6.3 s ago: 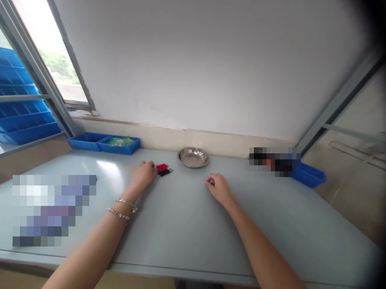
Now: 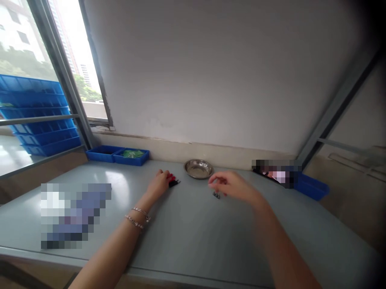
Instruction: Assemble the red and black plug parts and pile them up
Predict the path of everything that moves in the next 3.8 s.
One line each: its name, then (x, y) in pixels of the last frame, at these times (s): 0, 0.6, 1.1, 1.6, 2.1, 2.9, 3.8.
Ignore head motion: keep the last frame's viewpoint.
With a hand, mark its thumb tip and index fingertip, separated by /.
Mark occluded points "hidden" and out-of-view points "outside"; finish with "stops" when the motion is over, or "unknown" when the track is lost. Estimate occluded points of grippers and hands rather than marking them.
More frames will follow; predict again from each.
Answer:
pen-like barrel with black grip: (174, 184) (174, 184) (175, 184) (197, 191) (202, 191) (205, 189) (203, 187)
small silver metal tip: (179, 181) (179, 182) (179, 182) (202, 189) hidden hidden hidden
left hand: (170, 178)/(169, 179) (175, 186)/(173, 182) (174, 187)/(171, 186) (195, 192)/(194, 191) (201, 196)/(199, 189) (198, 190)/(197, 195) (196, 188)/(195, 192)
right hand: (212, 186)/(210, 187) (216, 183)/(214, 185) (212, 188)/(210, 191) (206, 191)/(204, 193) (207, 186)/(213, 199) (211, 182)/(215, 196) (211, 184)/(214, 195)

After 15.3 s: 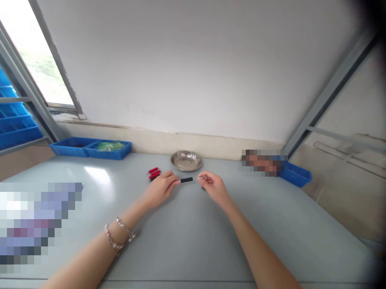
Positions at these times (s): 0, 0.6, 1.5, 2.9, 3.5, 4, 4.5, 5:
pen-like barrel with black grip: (186, 180) (174, 168) (148, 169) stops
pen-like barrel with black grip: (154, 178) (154, 178) (154, 178) (154, 178) (154, 178) (154, 178) (156, 178) (170, 180)
left hand: (179, 181)/(179, 186) (170, 173)/(168, 176) (144, 170)/(143, 173) (144, 174)/(147, 171) (144, 174)/(148, 171) (158, 176)/(157, 175) (156, 181)/(155, 179) (169, 183)/(167, 182)

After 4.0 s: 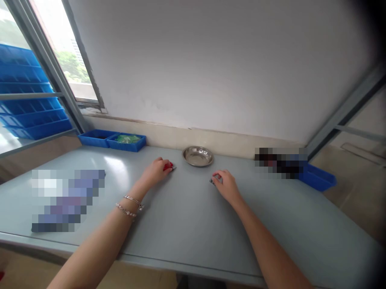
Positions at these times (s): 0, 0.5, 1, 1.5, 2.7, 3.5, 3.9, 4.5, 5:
pen-like barrel with black grip: (169, 170) (169, 170) (183, 173) (199, 181) (201, 175) stops
left hand: (171, 168)/(169, 168) (168, 173)/(167, 171) (181, 176)/(179, 175) (198, 185)/(195, 180) (194, 176)/(192, 180) stops
right hand: (214, 177)/(213, 177) (216, 174)/(214, 176) (211, 174)/(210, 176) (204, 177)/(209, 189) (208, 174)/(209, 180) stops

